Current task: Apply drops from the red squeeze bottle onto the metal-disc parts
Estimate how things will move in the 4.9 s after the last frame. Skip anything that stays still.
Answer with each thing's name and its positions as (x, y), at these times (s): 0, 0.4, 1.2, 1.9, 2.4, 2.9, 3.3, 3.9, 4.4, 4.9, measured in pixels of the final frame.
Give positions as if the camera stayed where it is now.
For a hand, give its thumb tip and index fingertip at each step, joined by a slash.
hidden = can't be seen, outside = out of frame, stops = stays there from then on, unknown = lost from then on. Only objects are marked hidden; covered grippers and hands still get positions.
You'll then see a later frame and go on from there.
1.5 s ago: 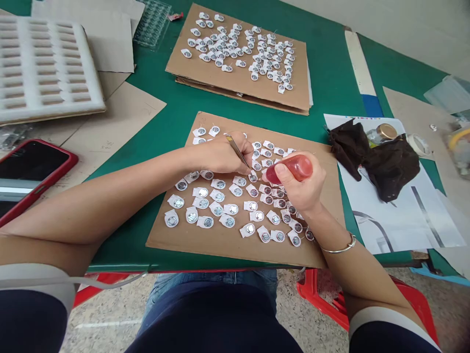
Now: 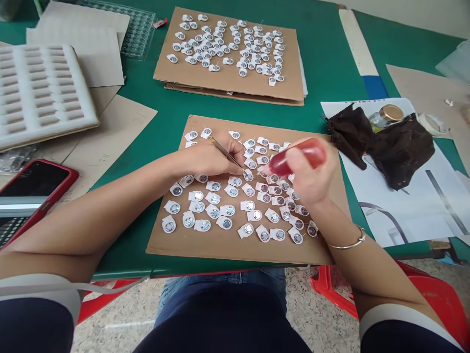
red squeeze bottle: (295, 159) (338, 129) (319, 94) (394, 49) (389, 53) (384, 57) (381, 61) (310, 97) (300, 102) (295, 105)
metal tweezers with yellow end: (226, 153) (212, 136) (225, 155) (220, 92) (227, 84) (233, 78) (164, 86) (241, 145) (233, 159) (234, 172)
left hand: (243, 173)/(240, 172) (240, 150)/(237, 148) (239, 154)/(241, 156) (245, 99)/(247, 125) (256, 154)/(244, 153) (241, 94)/(240, 108) (183, 101)/(183, 107) (254, 143)/(256, 142) (245, 155)/(246, 157) (240, 159)/(242, 164)
right hand: (287, 151)/(291, 151) (358, 114)/(332, 123) (327, 67)/(316, 92) outside/(389, 51) unknown

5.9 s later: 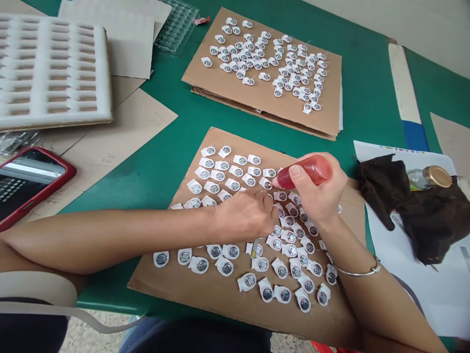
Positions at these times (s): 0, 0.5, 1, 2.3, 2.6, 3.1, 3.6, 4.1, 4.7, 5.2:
red squeeze bottle: (303, 173) (304, 172) (305, 171) (313, 168) (313, 169) (315, 175) (318, 176) (315, 177) stops
metal tweezers with yellow end: (255, 245) (255, 245) (255, 244) (253, 237) (249, 219) (245, 189) (245, 186) (245, 185) (246, 183) (247, 181)
left hand: (263, 207)/(262, 213) (262, 206)/(262, 214) (261, 205)/(262, 213) (258, 202)/(260, 210) (257, 196)/(257, 204) (262, 189)/(262, 194) (259, 187)/(262, 193) stops
right hand: (289, 168)/(301, 162) (290, 168)/(301, 162) (292, 165)/(303, 162) (298, 160)/(307, 160) (297, 163)/(308, 162) (295, 169)/(310, 167) (299, 168)/(311, 168) (294, 171)/(309, 169) stops

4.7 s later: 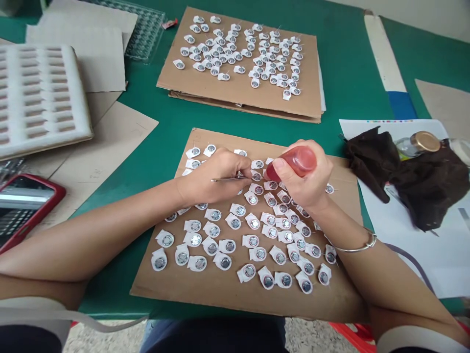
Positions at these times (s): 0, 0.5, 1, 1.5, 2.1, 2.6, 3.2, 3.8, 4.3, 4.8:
red squeeze bottle: (293, 164) (292, 163) (292, 164) (292, 164) (290, 165) (323, 136) (378, 87) (364, 95) (357, 98) (296, 133)
metal tweezers with yellow end: (232, 178) (232, 176) (232, 175) (232, 174) (232, 173) (232, 171) (235, 163) (235, 164) (238, 166) (241, 205)
left hand: (245, 181)/(250, 184) (245, 179)/(248, 183) (247, 179)/(249, 182) (247, 178)/(249, 183) (248, 179)/(250, 182) (247, 180)/(250, 182) (253, 165)/(253, 168) (251, 167)/(252, 170) (251, 166)/(252, 172) (249, 180)/(250, 188)

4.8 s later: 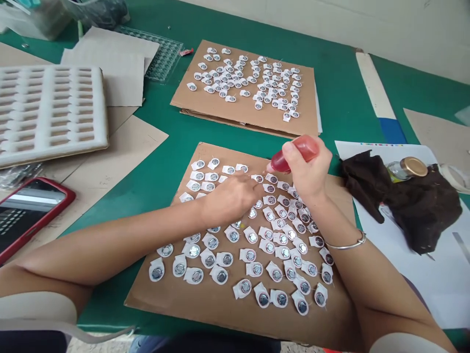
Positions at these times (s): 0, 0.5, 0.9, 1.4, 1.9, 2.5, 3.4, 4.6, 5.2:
red squeeze bottle: (294, 155) (285, 159) (284, 159) (284, 160) (286, 157) (289, 157) (287, 162) (302, 177) (300, 178)
metal tweezers with yellow end: (241, 218) (247, 228) (247, 229) (247, 229) (247, 229) (246, 218) (240, 195) (238, 189) (239, 189)
left hand: (250, 194)/(251, 202) (254, 195)/(253, 204) (254, 195)/(253, 205) (253, 195)/(253, 205) (254, 196)/(252, 203) (249, 194)/(251, 203) (250, 187)/(253, 193) stops
right hand: (284, 143)/(291, 150) (270, 154)/(281, 154) (269, 154)/(280, 154) (270, 154)/(280, 154) (272, 153)/(282, 151) (274, 151)/(286, 150) (266, 163)/(282, 156) (288, 174)/(296, 168) (284, 176)/(293, 169)

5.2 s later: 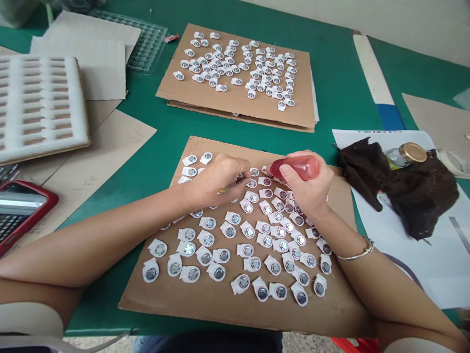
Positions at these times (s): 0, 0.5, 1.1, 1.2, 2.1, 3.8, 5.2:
red squeeze bottle: (296, 169) (294, 175) (294, 175) (294, 175) (292, 176) (390, 152) hidden
metal tweezers with yellow end: (233, 183) (233, 184) (234, 183) (234, 183) (233, 180) (224, 153) (132, 153)
left hand: (245, 181)/(248, 183) (243, 182)/(247, 183) (243, 181)/(247, 184) (243, 181)/(248, 184) (243, 179)/(248, 182) (248, 161)/(246, 159) (177, 161)/(169, 153)
right hand: (279, 168)/(289, 160) (275, 176)/(288, 164) (275, 175)/(287, 166) (275, 176)/(286, 166) (275, 176)/(284, 166) (437, 135)/(373, 145) unknown

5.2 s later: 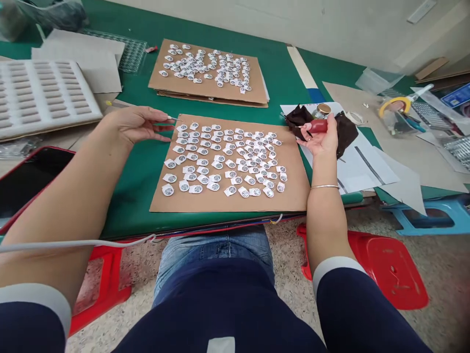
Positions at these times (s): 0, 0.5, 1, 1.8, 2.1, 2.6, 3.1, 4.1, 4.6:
red squeeze bottle: hidden (316, 126) (317, 130) (321, 123) (323, 121) (331, 119) (307, 102) (260, 132) (238, 151)
metal tweezers with yellow end: (143, 111) (141, 110) (139, 115) (140, 116) (150, 117) (144, 105) (210, 193) (213, 203) (216, 224)
left hand: (173, 115)/(166, 116) (171, 116)/(167, 114) (170, 120)/(165, 118) (169, 120)/(164, 120) (177, 120)/(170, 119) (176, 111)/(166, 110) (225, 180)/(228, 180) (221, 189)/(220, 196) (226, 195)/(223, 201)

